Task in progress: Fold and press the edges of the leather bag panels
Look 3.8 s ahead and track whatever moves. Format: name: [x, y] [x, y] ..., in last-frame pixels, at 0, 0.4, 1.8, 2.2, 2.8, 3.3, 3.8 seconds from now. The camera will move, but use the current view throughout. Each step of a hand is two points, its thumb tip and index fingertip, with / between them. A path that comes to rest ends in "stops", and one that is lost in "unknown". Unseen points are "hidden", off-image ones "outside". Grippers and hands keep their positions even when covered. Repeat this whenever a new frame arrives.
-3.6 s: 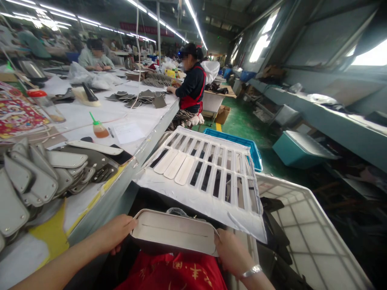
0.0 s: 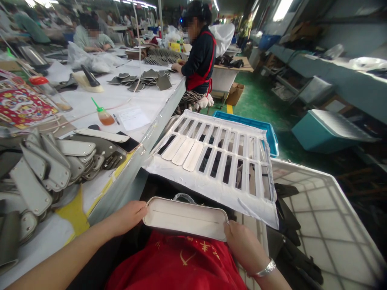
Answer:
leather bag with long white oval panel: [186, 218] [186, 218] [173, 217] [173, 217] [181, 220] [175, 219] [175, 220]
left hand: [150, 208]/[144, 218] [151, 205]/[145, 216] [192, 231]/[210, 231] [191, 232]/[208, 231] [160, 218]/[158, 210] [204, 242]/[219, 228] [206, 242]/[217, 229]
right hand: [227, 224]/[226, 235] [227, 227]/[225, 235] [226, 227]/[226, 241] [223, 223]/[228, 232] [219, 224]/[226, 235] [217, 226]/[230, 242] [226, 225]/[233, 237]

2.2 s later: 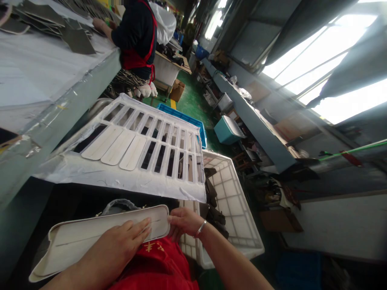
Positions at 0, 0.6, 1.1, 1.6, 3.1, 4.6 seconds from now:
leather bag with long white oval panel: [100, 237] [113, 236] [103, 239] [104, 239] [109, 234] [119, 242]
left hand: [129, 242]/[150, 232] [69, 254]/[65, 241] [145, 247]/[161, 224] [148, 244]/[160, 225] [157, 255]/[161, 225] [132, 224]/[144, 219]
right hand: [165, 217]/[170, 224] [161, 220]/[168, 227] [160, 222]/[172, 232] [168, 218]/[174, 228] [161, 216]/[171, 221] [161, 216]/[160, 215]

